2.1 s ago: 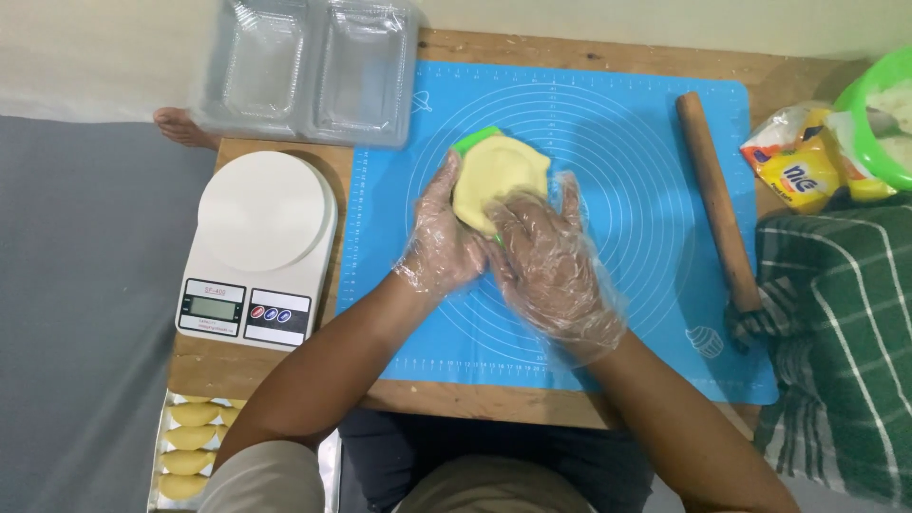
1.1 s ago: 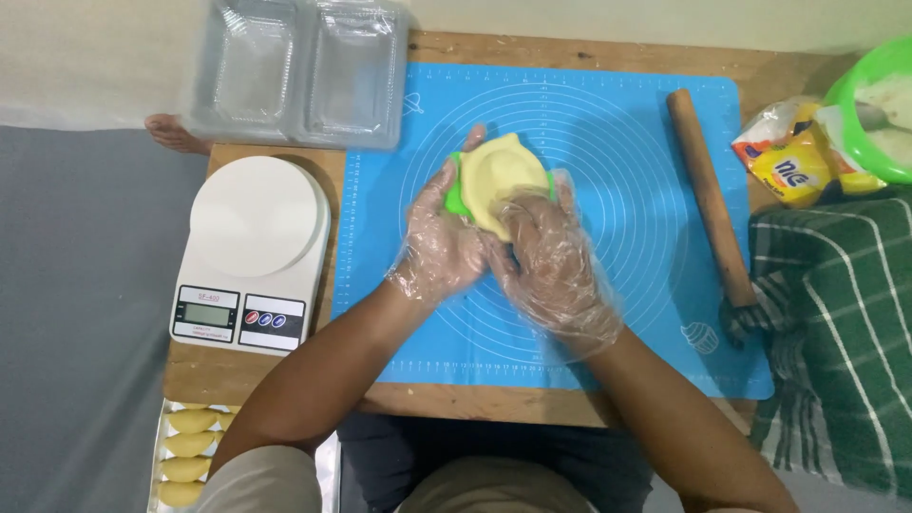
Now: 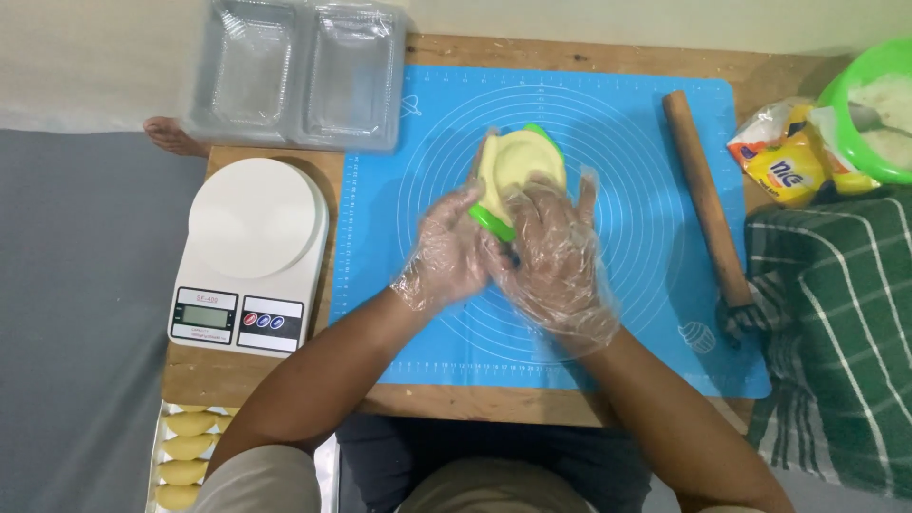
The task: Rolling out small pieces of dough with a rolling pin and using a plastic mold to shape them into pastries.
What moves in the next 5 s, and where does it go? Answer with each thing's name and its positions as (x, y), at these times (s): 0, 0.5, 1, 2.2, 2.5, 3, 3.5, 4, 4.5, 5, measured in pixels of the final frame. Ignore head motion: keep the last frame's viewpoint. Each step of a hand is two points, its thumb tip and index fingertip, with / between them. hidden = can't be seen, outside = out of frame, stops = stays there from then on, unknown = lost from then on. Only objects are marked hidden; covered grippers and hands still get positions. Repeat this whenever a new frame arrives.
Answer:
green plastic pastry mold: (516, 182) (496, 182) (486, 175) (500, 184) (508, 190) (495, 183) (485, 186) (488, 179) (485, 183) (494, 186)
round pale yellow dough piece: (520, 175) (501, 176) (491, 172) (504, 177) (515, 184) (499, 178) (489, 183) (494, 176) (490, 183) (501, 180)
left hand: (477, 171)/(514, 153) (454, 155)/(504, 157) (446, 154)/(487, 147) (446, 159)/(475, 128) (466, 172)/(507, 139) (445, 157)/(480, 126) (427, 155)/(485, 148) (452, 153)/(492, 146) (445, 155)/(479, 129) (440, 152)/(481, 131)
right hand: (478, 230)/(506, 191) (467, 247)/(491, 198) (476, 232)/(487, 193) (479, 236)/(487, 196) (469, 239)/(504, 202) (471, 240)/(486, 196) (487, 244)/(483, 207) (480, 234)/(480, 194) (464, 254)/(476, 210) (479, 237)/(492, 201)

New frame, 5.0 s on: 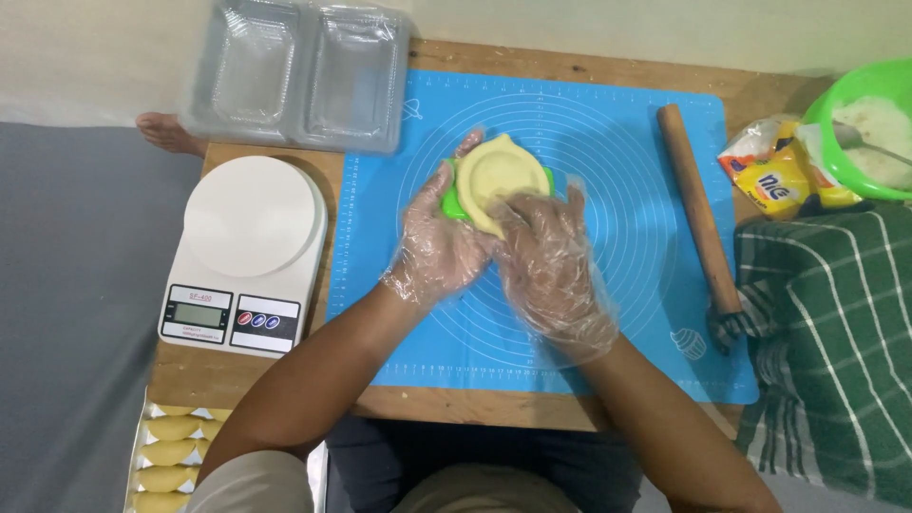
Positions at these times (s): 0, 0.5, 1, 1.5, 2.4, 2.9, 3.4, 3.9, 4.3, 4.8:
round pale yellow dough piece: (502, 184) (503, 187) (509, 184) (500, 182) (496, 190) (497, 192) (490, 193) (492, 199) (488, 198) (496, 194)
left hand: (443, 155)/(483, 136) (453, 162)/(489, 138) (464, 170)/(498, 140) (459, 168)/(502, 168) (442, 152)/(489, 145) (437, 154)/(491, 139) (425, 154)/(470, 137) (459, 162)/(485, 137) (448, 156)/(489, 140) (455, 160)/(496, 143)
right hand: (479, 240)/(493, 204) (475, 243)/(488, 203) (473, 245)/(493, 200) (464, 252)/(486, 200) (469, 245)/(483, 202) (477, 248)/(476, 199) (499, 238)/(501, 197) (528, 209)/(539, 165) (577, 179)/(598, 135) unknown

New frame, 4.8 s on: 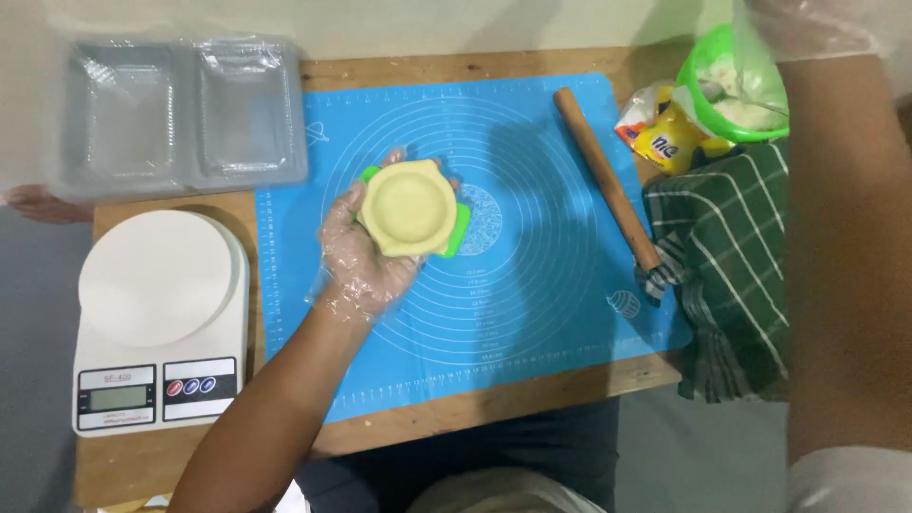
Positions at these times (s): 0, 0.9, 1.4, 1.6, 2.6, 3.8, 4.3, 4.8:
green plastic pastry mold: (413, 211) (426, 215) (400, 179) (406, 174) (592, 146) (584, 160) (580, 164) (576, 162)
round pale yellow dough piece: (409, 208) (421, 213) (395, 178) (398, 171) (586, 143) (580, 157) stops
metal spoon: (750, 101) (797, 59) (859, 38) (862, 34) (884, 5) outside hidden hidden
left hand: (359, 183)/(398, 159) (378, 180)/(421, 158) (342, 146)/(391, 116) (343, 138)/(393, 108) (544, 105)/(587, 84) (542, 123)/(572, 110) (537, 134)/(566, 113) (532, 129)/(562, 110)

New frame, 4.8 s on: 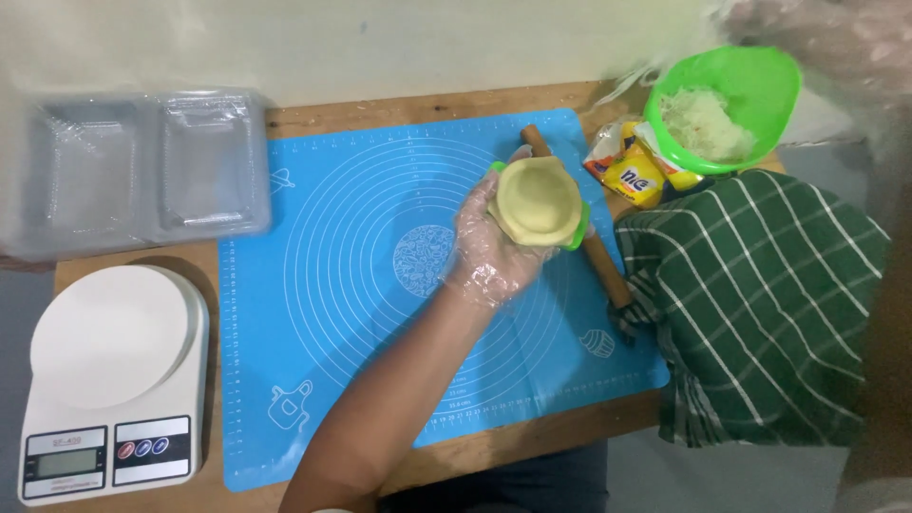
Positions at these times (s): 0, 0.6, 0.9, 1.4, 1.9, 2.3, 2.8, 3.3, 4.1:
green plastic pastry mold: (539, 205) (543, 211) (554, 217) (548, 218) (547, 213) (510, 203) (368, 279) stops
round pale yellow dough piece: (536, 201) (536, 208) (548, 214) (544, 217) (541, 210) (504, 201) (363, 276) (361, 292) (360, 286)
metal spoon: hidden (640, 155) (653, 152) (649, 161) (759, 101) (716, 118) (623, 157) stops
left hand: (492, 173)/(522, 153) (501, 164)/(545, 155) (509, 165)/(556, 166) (507, 167)/(557, 165) (502, 162)/(554, 154) (455, 148)/(513, 145) (321, 215)/(389, 229) (335, 226)/(377, 236) (326, 222)/(365, 233)

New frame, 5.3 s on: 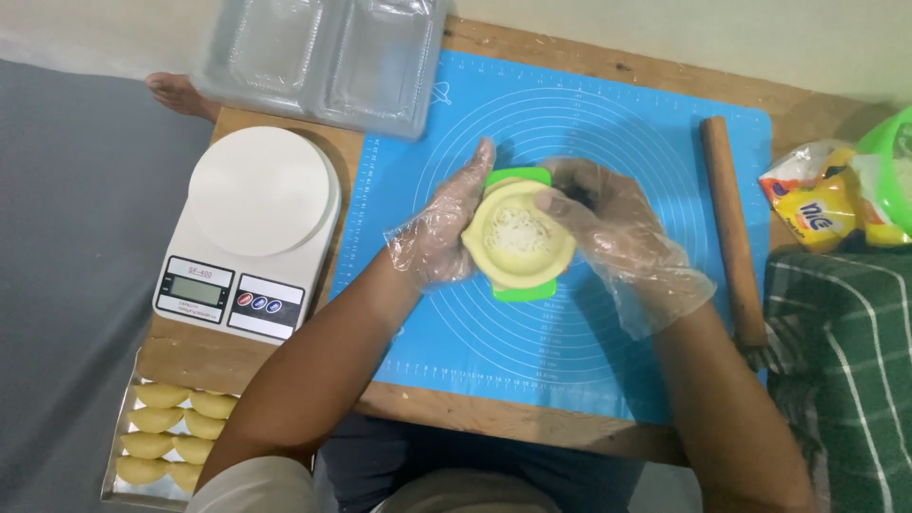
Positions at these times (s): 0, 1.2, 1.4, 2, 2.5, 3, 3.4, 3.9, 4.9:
green plastic pastry mold: (519, 235) (565, 184) (561, 187) (540, 232) (541, 232) (541, 225) stops
round pale yellow dough piece: (519, 234) (554, 172) (550, 178) hidden hidden hidden hidden hidden hidden
left hand: (489, 141)/(545, 177) (529, 182)/(547, 158) (555, 210)/(530, 164) (532, 213)/(544, 197) (531, 204)/(514, 208) (528, 199)/(513, 207) (531, 193)/(518, 200) (521, 199)/(516, 199) (542, 201)/(534, 220)
right hand: (527, 193)/(532, 178) (566, 212)/(599, 136) (574, 212)/(596, 143) (590, 187)/(566, 186) (548, 203)/(555, 216) (549, 200)/(552, 216) (548, 204)/(558, 216) (547, 206)/(557, 213) (546, 213)/(556, 218)

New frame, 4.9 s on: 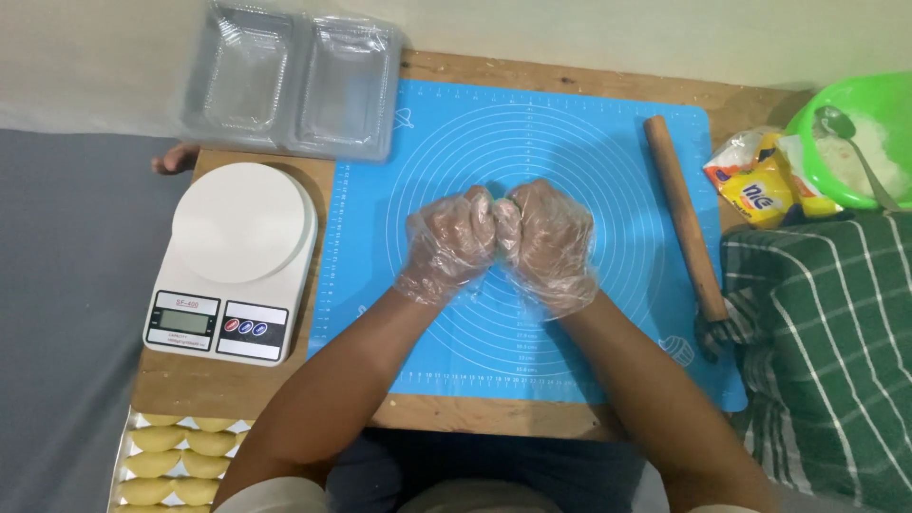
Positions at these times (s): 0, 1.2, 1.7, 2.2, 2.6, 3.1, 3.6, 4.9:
green plastic pastry mold: (496, 221) (501, 222) (497, 218) (498, 223) (537, 186) (505, 194) (503, 194) (457, 157)
round pale yellow dough piece: hidden hidden hidden (497, 211) (522, 162) hidden hidden hidden
small dough trimming: hidden hidden hidden hidden hidden (526, 181) (546, 181) (501, 210)
left hand: (494, 200)/(491, 219) (478, 195)/(478, 217) (463, 193)/(470, 211) (473, 190)/(474, 184) (532, 207)/(504, 170) (515, 215)/(500, 157) (507, 213)/(495, 157) (450, 160)/(450, 141)
right hand: (501, 211)/(514, 216) (502, 211)/(510, 212) (504, 209)/(517, 221) (523, 210)/(531, 211) (602, 165)/(563, 173) (524, 195)/(531, 168) (566, 165)/(573, 171) (496, 201)/(498, 178)

